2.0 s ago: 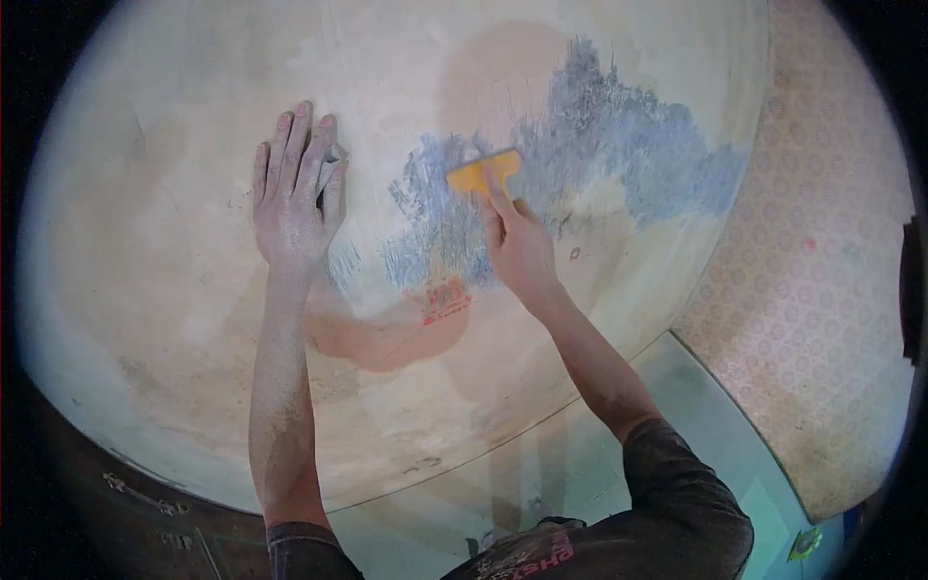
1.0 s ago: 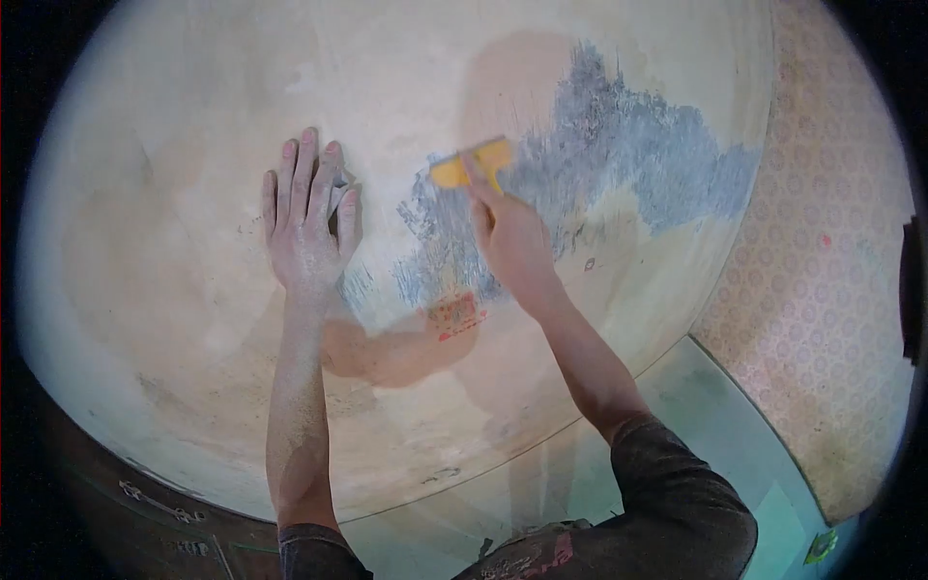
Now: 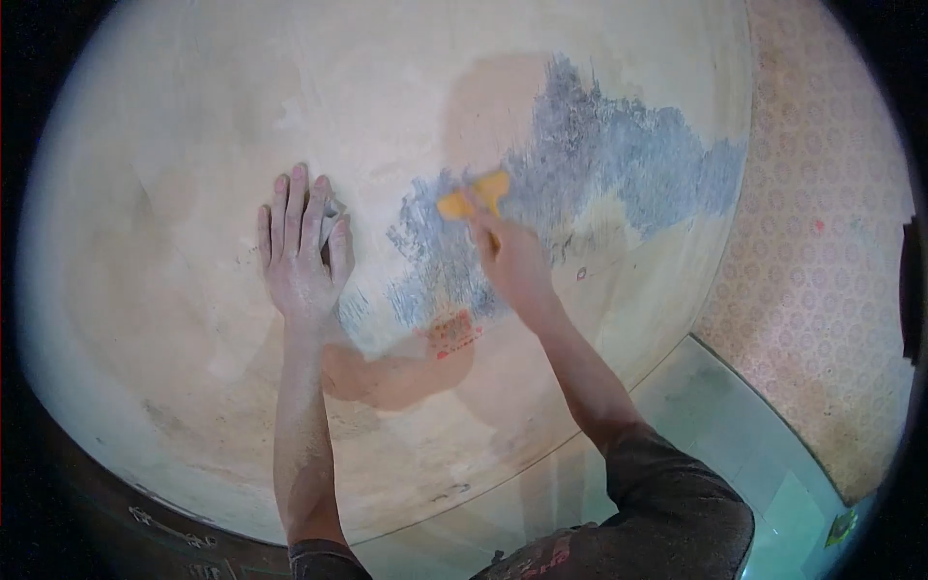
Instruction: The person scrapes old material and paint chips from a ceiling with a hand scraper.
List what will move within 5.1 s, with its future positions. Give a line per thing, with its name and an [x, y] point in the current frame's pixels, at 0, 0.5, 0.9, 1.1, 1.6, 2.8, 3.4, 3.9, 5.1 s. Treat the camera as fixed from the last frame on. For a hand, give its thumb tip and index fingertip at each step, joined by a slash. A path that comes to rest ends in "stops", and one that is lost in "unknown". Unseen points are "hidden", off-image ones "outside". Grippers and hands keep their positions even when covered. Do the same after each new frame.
yellow hand scraper: [476, 199] [492, 190] [500, 208] [496, 173] [567, 377] [503, 254] [515, 240] stops
right hand: [477, 223]/[469, 189] [499, 228]/[491, 194] [502, 232]/[494, 195] [501, 207]/[492, 170] [561, 388]/[562, 376] [509, 292]/[503, 257] [522, 275]/[513, 240] [525, 272]/[512, 239] [531, 257]/[525, 284]

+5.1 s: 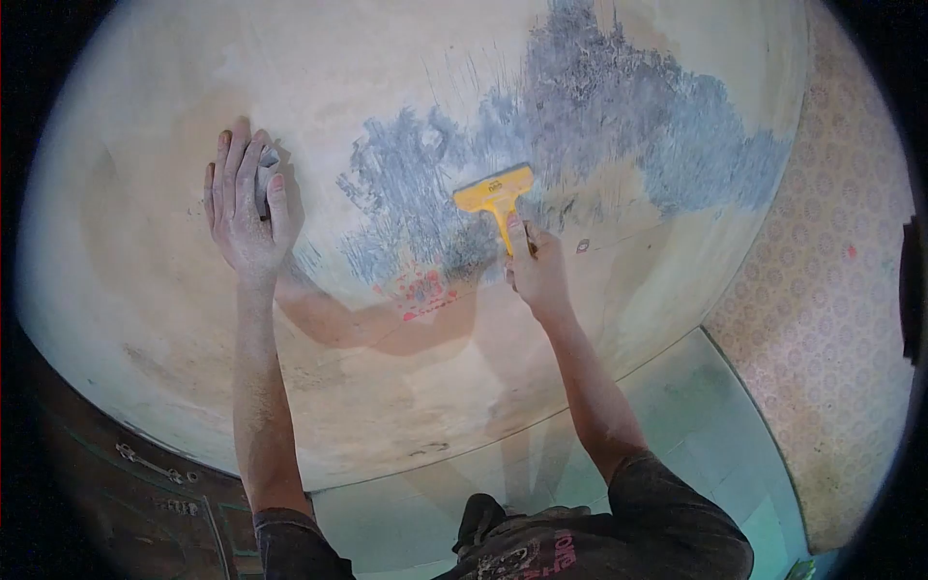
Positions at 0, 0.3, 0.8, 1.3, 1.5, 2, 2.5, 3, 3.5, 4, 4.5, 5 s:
yellow hand scraper: [496, 196] [494, 198] [498, 187] [502, 199] [496, 184] [496, 164] [509, 139] [484, 224] [385, 159] [401, 202] [394, 189] [380, 162]
left hand: [276, 169]/[263, 131] [274, 171]/[263, 132] [271, 173]/[262, 135] [270, 173]/[262, 136] [271, 172]/[261, 137] [268, 173]/[261, 138] [266, 177]/[256, 140] [266, 175]/[255, 142] [263, 179]/[253, 144] stops
right hand: [513, 221]/[504, 252] [509, 218]/[503, 248] [515, 209]/[510, 236] [511, 217]/[507, 234] [510, 209]/[512, 223] [512, 182]/[514, 198] [528, 163]/[528, 188] [499, 263]/[497, 226] [403, 226]/[376, 176] [411, 250]/[385, 205] [407, 241]/[384, 200] [399, 223]/[372, 176]

